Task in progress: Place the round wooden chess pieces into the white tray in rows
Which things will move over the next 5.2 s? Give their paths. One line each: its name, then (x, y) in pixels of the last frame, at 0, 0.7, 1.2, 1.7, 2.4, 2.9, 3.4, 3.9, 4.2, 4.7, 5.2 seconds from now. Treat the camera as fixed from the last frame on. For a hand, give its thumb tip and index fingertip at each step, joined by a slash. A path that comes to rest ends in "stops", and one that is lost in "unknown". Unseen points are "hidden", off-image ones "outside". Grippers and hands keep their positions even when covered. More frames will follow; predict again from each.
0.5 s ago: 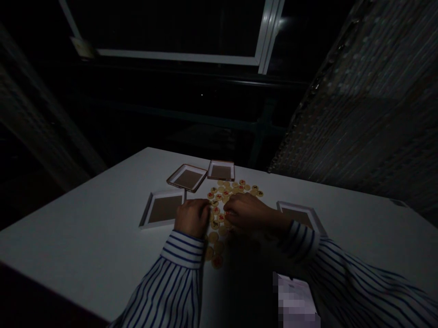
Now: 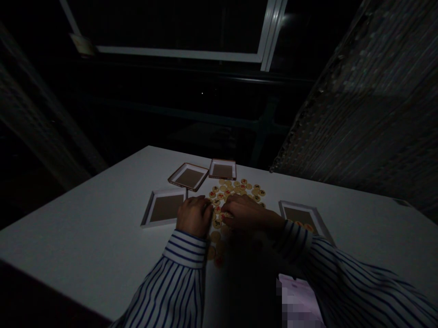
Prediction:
round wooden chess piece with red character: (217, 209) (216, 206) (216, 205) (226, 208) (227, 207) (237, 211) (254, 213) (269, 214) (277, 215) (287, 210) (293, 213)
left hand: (210, 206)/(210, 202) (211, 206)/(212, 204) (211, 204)/(213, 202) (221, 205)/(220, 203) (226, 207)/(223, 204) (235, 210)/(233, 206) (255, 211)/(250, 207) (269, 212)/(264, 208) (278, 214)/(274, 210) (289, 208)/(283, 205) (295, 211)/(289, 208)
right hand: (224, 218)/(226, 215) (225, 219)/(226, 214) (224, 215)/(226, 211) (227, 210)/(227, 206) (235, 213)/(233, 204) (253, 211)/(246, 203) (271, 215)/(261, 210) (290, 216)/(278, 211) (296, 214)/(286, 210) (306, 209)/(296, 206) (305, 213)/(296, 210)

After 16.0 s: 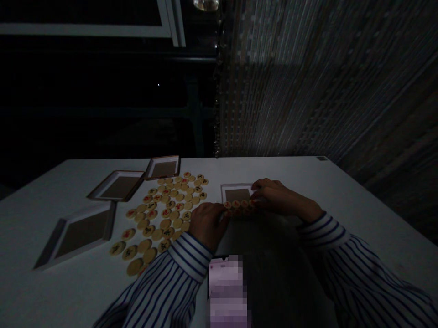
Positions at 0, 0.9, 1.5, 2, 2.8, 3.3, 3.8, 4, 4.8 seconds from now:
left hand: (227, 215)/(227, 210) (225, 215)/(227, 209) (224, 213)/(224, 206) (222, 211)/(224, 208) (197, 209)/(198, 205) (149, 206)/(149, 200) (140, 207)/(141, 203) (141, 208)/(142, 204) (154, 215)/(152, 211)
right hand: (256, 204)/(251, 201) (257, 200)/(253, 196) (261, 192)/(256, 190) (258, 193)/(251, 191) (248, 196)/(240, 189) (230, 194)/(224, 188) (197, 198)/(195, 196) (186, 199)/(186, 199) (170, 209)/(168, 207)

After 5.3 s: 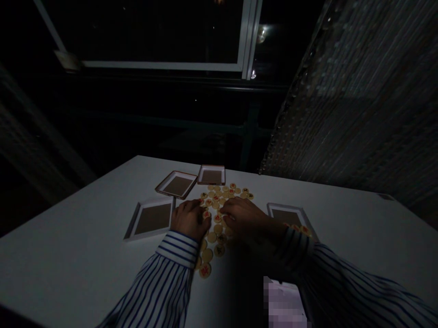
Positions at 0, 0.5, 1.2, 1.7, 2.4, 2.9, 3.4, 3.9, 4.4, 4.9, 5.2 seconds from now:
round wooden chess piece with red character: (206, 215) (209, 209) (221, 210) (247, 214) (271, 216) (287, 214) (289, 215) (288, 215) (290, 213) (299, 210) (301, 211)
left hand: (208, 216)/(205, 211) (210, 211)/(208, 206) (222, 214)/(218, 205) (246, 219)/(243, 209) (271, 220)/(268, 211) (287, 217)/(284, 210) (289, 218)/(285, 212) (285, 215)/(281, 212) (283, 217)/(280, 214) (281, 233)/(278, 225) (279, 234)/(276, 225)
right hand: (225, 218)/(220, 215) (232, 214)/(228, 211) (256, 215)/(247, 207) (275, 216)/(265, 208) (291, 215)/(279, 208) (296, 214)/(287, 212) (294, 215)/(286, 212) (291, 217)/(281, 211) (292, 218)/(282, 210) (302, 214)/(292, 206) (304, 215)/(296, 210)

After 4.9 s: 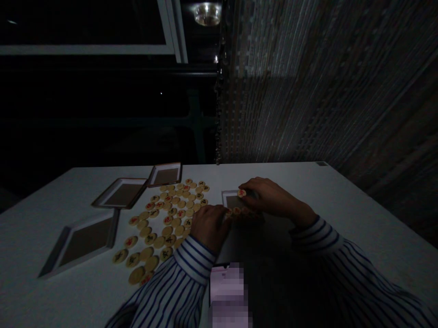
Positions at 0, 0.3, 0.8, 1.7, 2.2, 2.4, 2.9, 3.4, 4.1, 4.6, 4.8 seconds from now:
round wooden chess piece with red character: (242, 193) (247, 193) (250, 197) (250, 200) stops
right hand: (244, 197)/(238, 190) (248, 196)/(245, 193) (250, 199)/(248, 197) (252, 202)/(248, 198) (251, 200)/(250, 200) (253, 201)/(250, 200) stops

